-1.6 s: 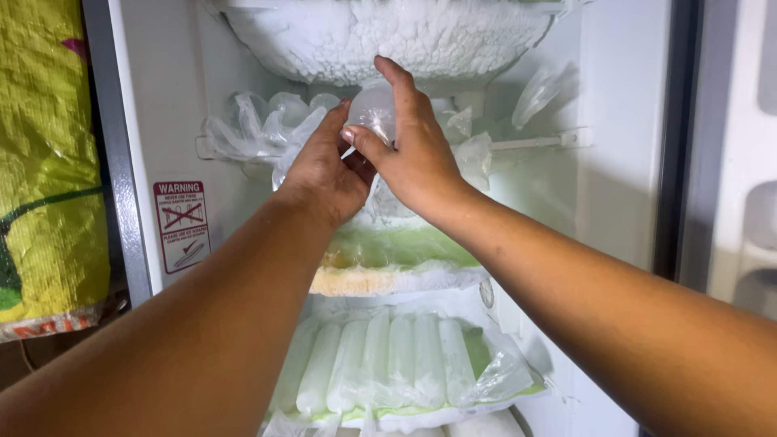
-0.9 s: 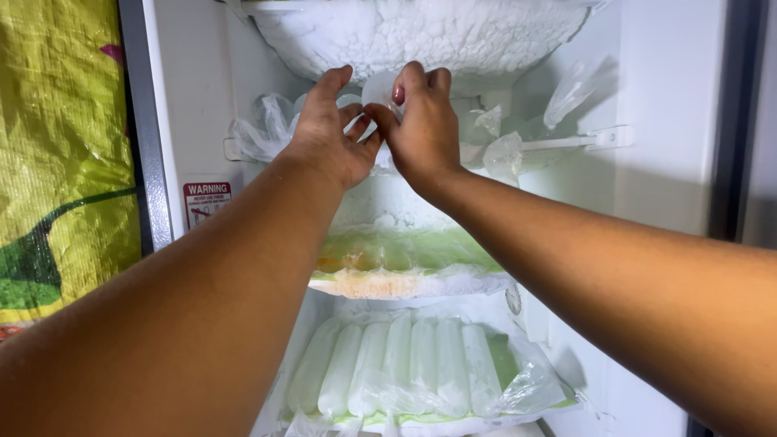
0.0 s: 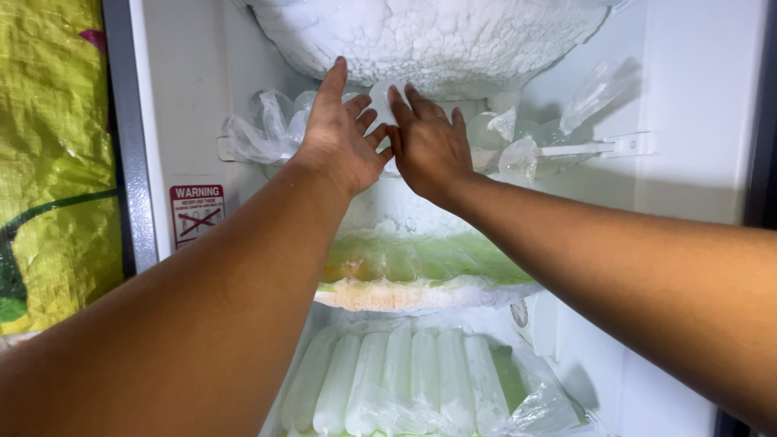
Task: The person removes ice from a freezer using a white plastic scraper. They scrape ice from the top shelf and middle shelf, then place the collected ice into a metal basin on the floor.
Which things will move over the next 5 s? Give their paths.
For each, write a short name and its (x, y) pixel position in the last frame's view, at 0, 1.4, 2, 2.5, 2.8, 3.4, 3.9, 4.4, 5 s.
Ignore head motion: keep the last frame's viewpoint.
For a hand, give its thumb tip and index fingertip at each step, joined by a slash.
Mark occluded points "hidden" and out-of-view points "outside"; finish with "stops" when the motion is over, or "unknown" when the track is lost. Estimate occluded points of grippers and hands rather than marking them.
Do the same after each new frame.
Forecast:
ice tube in clear plastic bag: (486, 382) (486, 382) (486, 382) (486, 392) (487, 391) (489, 383) (500, 396) (496, 392) (499, 370)
left hand: (338, 60)/(363, 101) (441, 348)/(442, 335) outside/(470, 412) outside/(467, 405) outside/(470, 397) outside/(475, 394) outside (490, 411)/(500, 432) (496, 388)/(508, 406)
right hand: (391, 131)/(393, 88) (486, 375)/(488, 363) outside/(485, 399) outside/(474, 402) outside/(476, 399) outside/(480, 404) outside (503, 436)/outside (507, 399)/(508, 417)

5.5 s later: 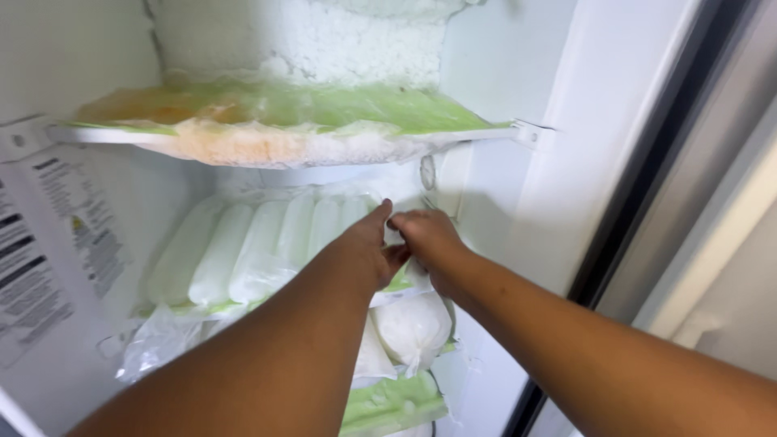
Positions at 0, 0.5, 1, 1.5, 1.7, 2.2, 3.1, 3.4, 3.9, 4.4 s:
ice tube in clear plastic bag: (395, 231) (381, 256) (422, 132) outside outside outside outside outside hidden hidden
left hand: (387, 200)/(392, 235) (369, 238)/(380, 259) (339, 108)/(370, 150) outside outside outside outside (318, 75)/(344, 78) (320, 292)/(313, 265) (335, 310)/(327, 269)
right hand: (393, 220)/(388, 230) (393, 264)/(405, 265) (309, 214)/(400, 136) outside outside outside outside (345, 43)/(337, 17) (343, 304)/(349, 252) (339, 320)/(340, 251)

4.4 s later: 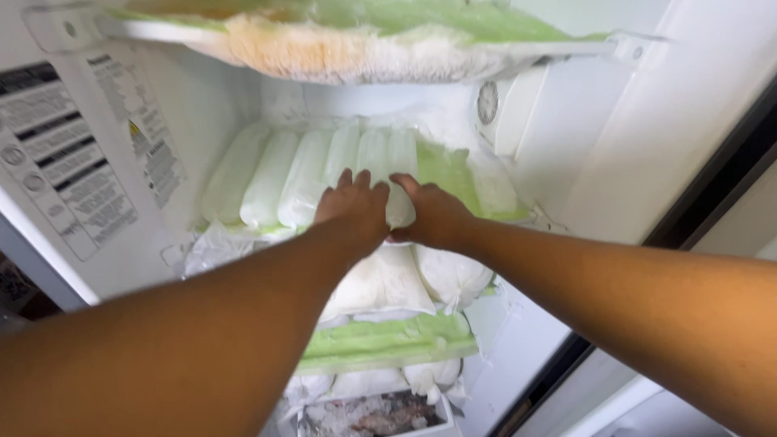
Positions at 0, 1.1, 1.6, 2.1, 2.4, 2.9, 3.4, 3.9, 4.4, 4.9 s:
left hand: (387, 233)/(380, 195) (391, 221)/(393, 216) (393, 220)/(393, 217) (408, 212)/(386, 232) (410, 224)/(393, 236) (401, 260)/(394, 264) (398, 257)/(397, 256) (394, 251)/(391, 247) (391, 270)/(392, 278) (365, 300)/(360, 313)
right hand: (390, 245)/(392, 179) (385, 233)/(386, 205) (380, 232)/(384, 192) (418, 196)/(424, 213) (399, 215)/(405, 232) (403, 223)/(412, 225) (398, 223)/(396, 225) (402, 221)/(397, 228) (400, 233)/(389, 238) (356, 265)/(360, 272)

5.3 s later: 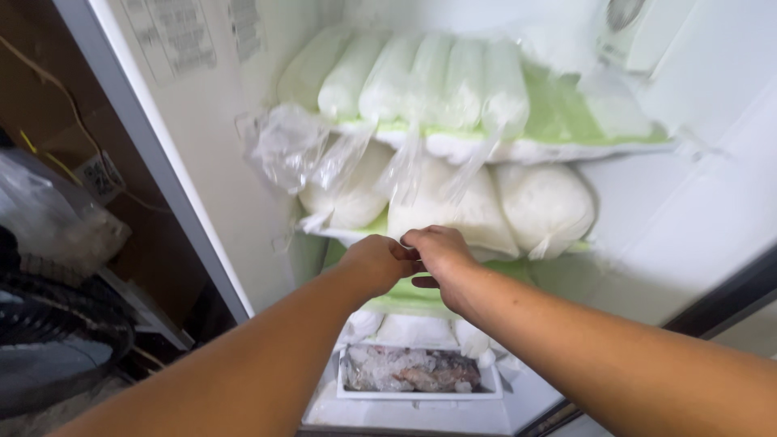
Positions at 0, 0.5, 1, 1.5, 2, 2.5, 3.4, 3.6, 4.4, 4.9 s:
ice tube in clear plastic bag: (505, 87) (505, 87) (505, 87) (505, 87) (505, 87) (505, 87) (505, 87) (505, 87) (505, 87) (526, 77)
white plastic scraper: hidden (370, 268) (353, 250) (354, 251) (374, 282) (435, 278) (621, 137) (623, 148) (636, 123) (483, 193)
left hand: (415, 271)/(402, 269) (376, 297)/(367, 280) (344, 272)/(336, 259) (341, 266)/(334, 252) (363, 299)/(352, 266) (424, 295)/(407, 275) (682, 82)/(640, 97) (580, 81)/(544, 83) (545, 107)/(503, 111) (529, 80)/(537, 94)
right hand: (407, 238)/(405, 245) (378, 280)/(371, 276) (361, 262)/(358, 241) (363, 259)/(352, 237) (380, 297)/(375, 271) (462, 298)/(446, 259) (611, 133)/(579, 150) (614, 146)/(590, 156) (626, 138)/(609, 144) (519, 171)/(516, 177)

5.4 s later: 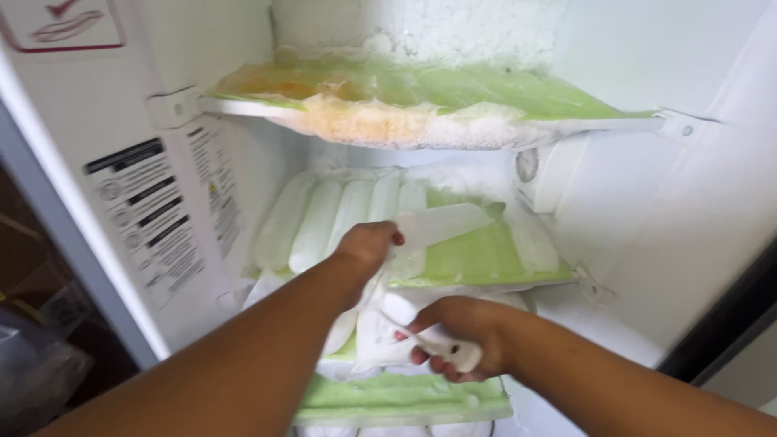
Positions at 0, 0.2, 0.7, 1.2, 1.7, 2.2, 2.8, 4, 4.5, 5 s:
ice tube in clear plastic bag: (437, 226) (450, 229) (458, 248) (564, 173) outside outside outside outside outside hidden
white plastic scraper: (425, 331) (460, 326) (509, 280) (617, 196) outside outside outside outside outside (471, 303)
left hand: (396, 229)/(402, 246) (413, 212)/(410, 226) (402, 230)/(412, 239) (431, 151)/(464, 168) outside outside outside outside outside (408, 272)/(402, 245)
right hand: (416, 329)/(404, 341) (445, 318)/(431, 332) (494, 249)/(493, 267) (545, 198)/(565, 207) outside outside outside outside outside (475, 305)/(463, 308)

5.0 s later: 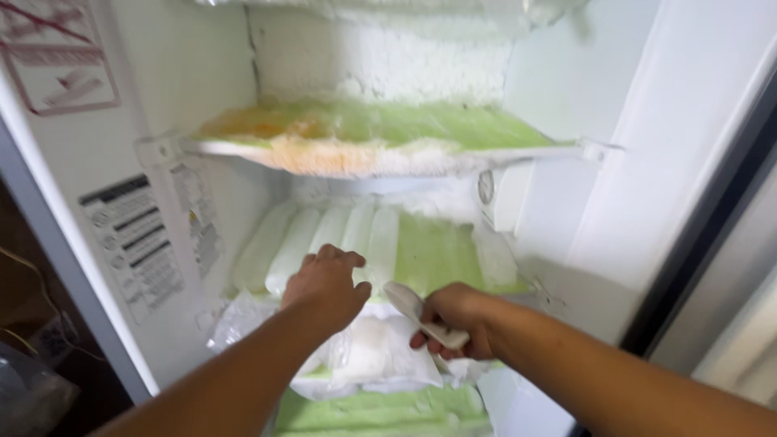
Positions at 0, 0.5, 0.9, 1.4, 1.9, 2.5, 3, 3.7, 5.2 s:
white plastic scraper: (422, 316) (417, 305) (412, 309) (412, 305) (411, 326) (415, 318) (416, 318) (428, 313) (417, 272)
left hand: (362, 288)/(358, 265) (352, 302)/(358, 286) (363, 291)/(364, 299) (366, 286)/(366, 297) (367, 283)/(366, 294) (374, 292)/(373, 307) (370, 286)/(373, 294) (374, 280)/(376, 299) (376, 263)/(386, 282)
right hand: (425, 317)/(417, 321) (421, 314)/(413, 315) (411, 317)/(408, 316) (414, 314)/(410, 310) (407, 329)/(401, 328) (409, 325)/(404, 324) (412, 323)/(408, 325) (424, 319)/(417, 322) (408, 257)/(413, 274)

